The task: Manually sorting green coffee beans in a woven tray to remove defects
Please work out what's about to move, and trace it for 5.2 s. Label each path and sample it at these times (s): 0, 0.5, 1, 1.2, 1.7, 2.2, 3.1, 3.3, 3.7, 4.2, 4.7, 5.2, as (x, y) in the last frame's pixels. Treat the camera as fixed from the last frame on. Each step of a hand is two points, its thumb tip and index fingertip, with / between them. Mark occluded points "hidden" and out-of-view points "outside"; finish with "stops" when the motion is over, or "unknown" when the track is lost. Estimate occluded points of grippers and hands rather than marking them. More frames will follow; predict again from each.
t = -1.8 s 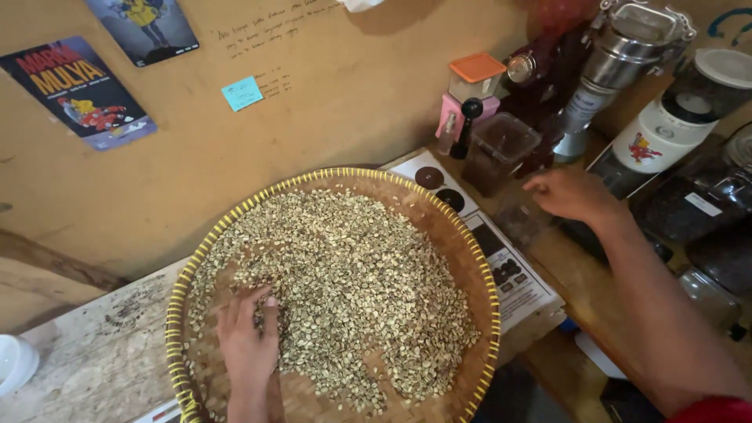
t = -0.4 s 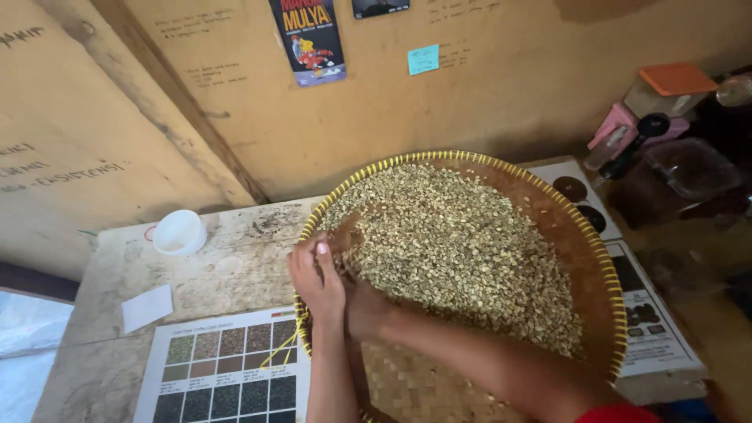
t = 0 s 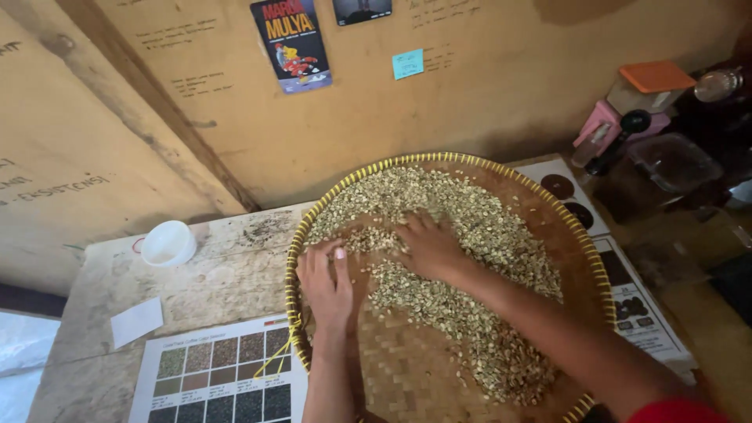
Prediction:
pile of green coffee beans: (452, 264) (450, 265) (452, 270) (447, 272) (434, 266) (437, 269) (438, 276) (440, 273) (443, 265) (441, 266) (440, 266) (436, 263)
left hand: (339, 251)/(341, 245) (484, 313)/(485, 276) (408, 265)/(409, 253) (397, 262)/(396, 251) (493, 330)/(497, 294) (430, 292)/(430, 275) (388, 259)/(393, 254) (382, 256)/(391, 252) (376, 258)/(386, 249) (374, 258)/(386, 250) stops
right hand: (390, 252)/(392, 225) (490, 240)/(494, 214) (479, 227)/(481, 205) (453, 232)/(455, 224) (510, 290)/(499, 284) (497, 301)/(499, 306) (437, 215)/(440, 215) (445, 223)/(446, 226) (420, 331)/(417, 338) (432, 341)/(423, 355) (422, 341)/(418, 349) (441, 317)/(440, 317)

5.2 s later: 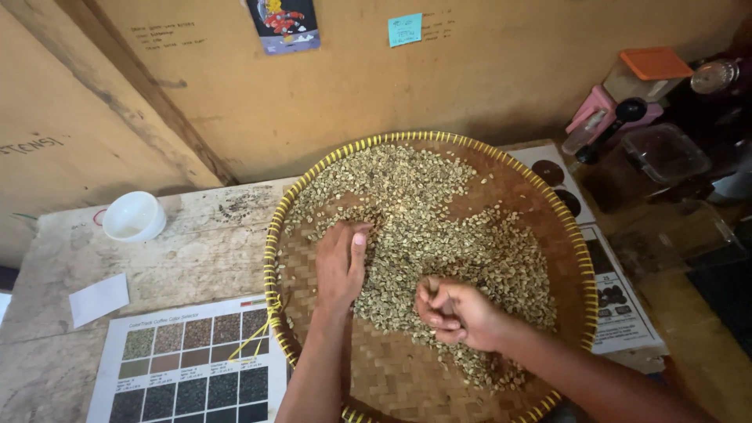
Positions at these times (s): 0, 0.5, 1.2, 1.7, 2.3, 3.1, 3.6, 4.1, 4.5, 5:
left hand: (358, 238)/(371, 230) (351, 238)/(365, 228) (349, 237)/(363, 226) (383, 248)/(377, 229) (379, 247)/(380, 228) (381, 238)/(364, 220) (369, 233)/(358, 216) (403, 246)/(406, 235) (316, 226)/(330, 216) (313, 228)/(325, 223)
right hand: (428, 305)/(428, 305) (403, 342)/(364, 331) (401, 315)/(386, 320) (430, 270)/(421, 261) (412, 261)/(409, 260) (429, 258)/(425, 255) (439, 236)/(436, 236) (432, 240)/(428, 239) (386, 289)/(380, 284) (397, 301)/(383, 298)

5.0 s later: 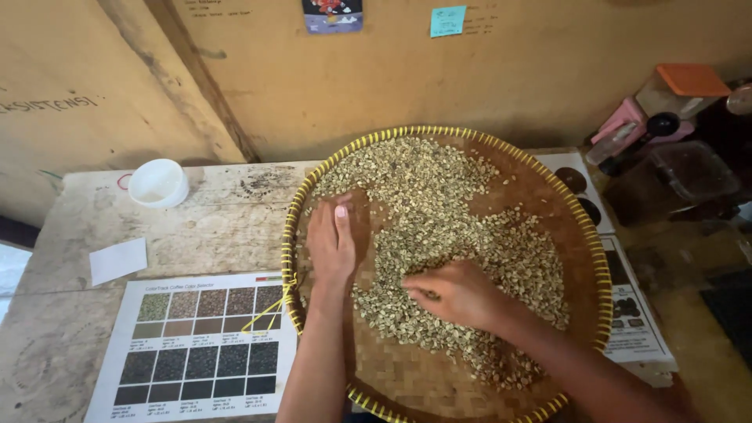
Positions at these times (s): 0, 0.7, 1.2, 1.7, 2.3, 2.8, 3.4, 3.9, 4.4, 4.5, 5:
left hand: (340, 209)/(350, 207) (334, 208)/(347, 200) (334, 209)/(347, 200) (325, 208)/(342, 196) (344, 211)/(354, 201) (346, 212)/(357, 204) (336, 214)/(351, 202) (350, 213)/(359, 213) (357, 208)/(361, 194) (365, 209)/(365, 192) (424, 237)/(432, 230)
right hand: (415, 289)/(401, 285) (370, 294)/(371, 296) (371, 297)/(372, 298) (391, 260)/(385, 263) (556, 263)/(543, 269) (713, 226)/(693, 223) (420, 300)/(411, 281) (424, 177)/(433, 149) (411, 256)/(402, 251) (436, 263)/(420, 257) (497, 267)/(481, 240)

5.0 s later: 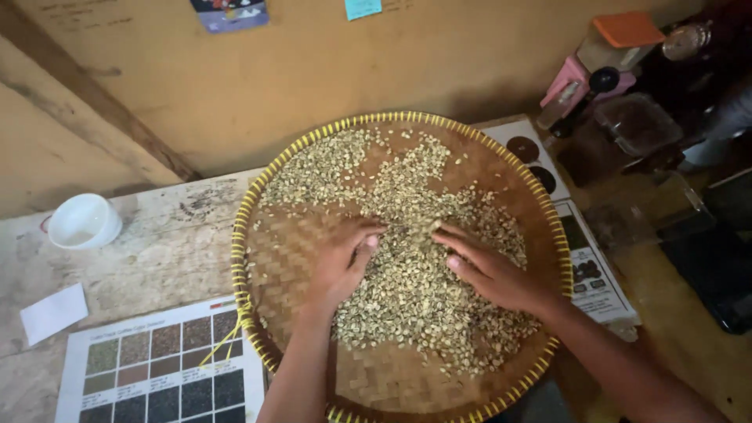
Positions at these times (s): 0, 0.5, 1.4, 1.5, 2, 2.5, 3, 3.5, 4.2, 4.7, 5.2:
left hand: (376, 238)/(385, 228) (333, 229)/(343, 216) (327, 232)/(338, 215) (326, 231)/(337, 215) (324, 230)/(335, 214) (355, 236)/(357, 223) (410, 279)/(413, 259) (413, 269)/(419, 243) (388, 250)/(375, 256) (368, 242)/(361, 225) (364, 243)/(360, 228)
right hand: (452, 258)/(434, 232) (416, 350)/(413, 346) (434, 329)/(437, 341) (438, 331)/(442, 339) (382, 329)/(377, 335) (442, 293)/(437, 277) (460, 285)/(452, 272) (444, 300)/(434, 288) (458, 270)/(441, 265) (436, 247)/(428, 247) (425, 251)/(416, 251)

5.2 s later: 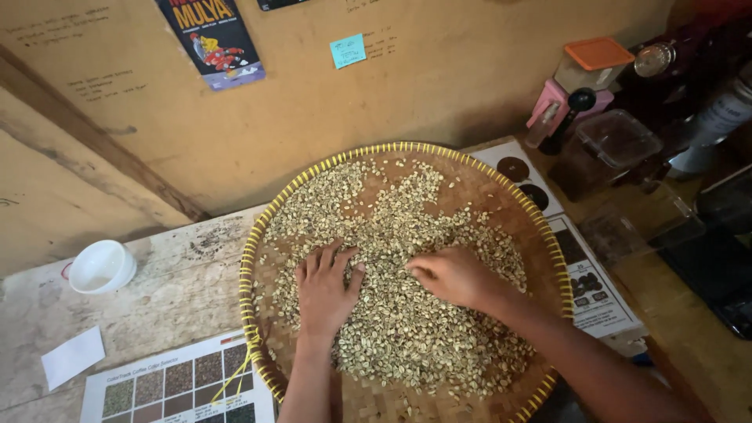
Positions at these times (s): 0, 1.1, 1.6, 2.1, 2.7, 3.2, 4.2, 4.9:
pile of green coffee beans: (397, 276) (398, 276) (402, 276) (400, 274) (400, 270) (403, 262) (403, 272) (406, 274)
left hand: (361, 266)/(357, 252) (361, 263)/(357, 250) (358, 270)/(354, 250) (354, 267)/(352, 251) (300, 254)/(301, 244) (226, 277)/(232, 263) (263, 267)/(274, 253) (276, 263)/(285, 249)
right hand: (421, 270)/(412, 271) (410, 249)/(410, 255) (525, 260)/(521, 274) (602, 207)/(592, 209) (392, 338)/(357, 336) (316, 393)/(301, 357) (423, 245)/(421, 219) (420, 261)/(411, 234)

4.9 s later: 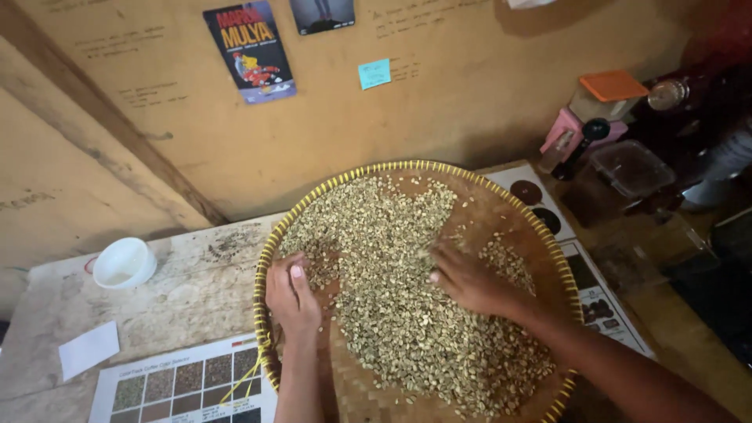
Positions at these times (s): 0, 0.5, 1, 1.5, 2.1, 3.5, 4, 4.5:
left hand: (293, 269)/(303, 256) (298, 268)/(304, 254) (301, 267)/(308, 252) (374, 279)/(379, 264) (390, 304)/(403, 281) (350, 268)/(351, 257) stops
right hand: (432, 276)/(424, 249) (410, 219)/(410, 190) (394, 286)/(374, 271) (440, 398)/(407, 353) (473, 335)/(458, 311) (441, 292)/(442, 291) stops

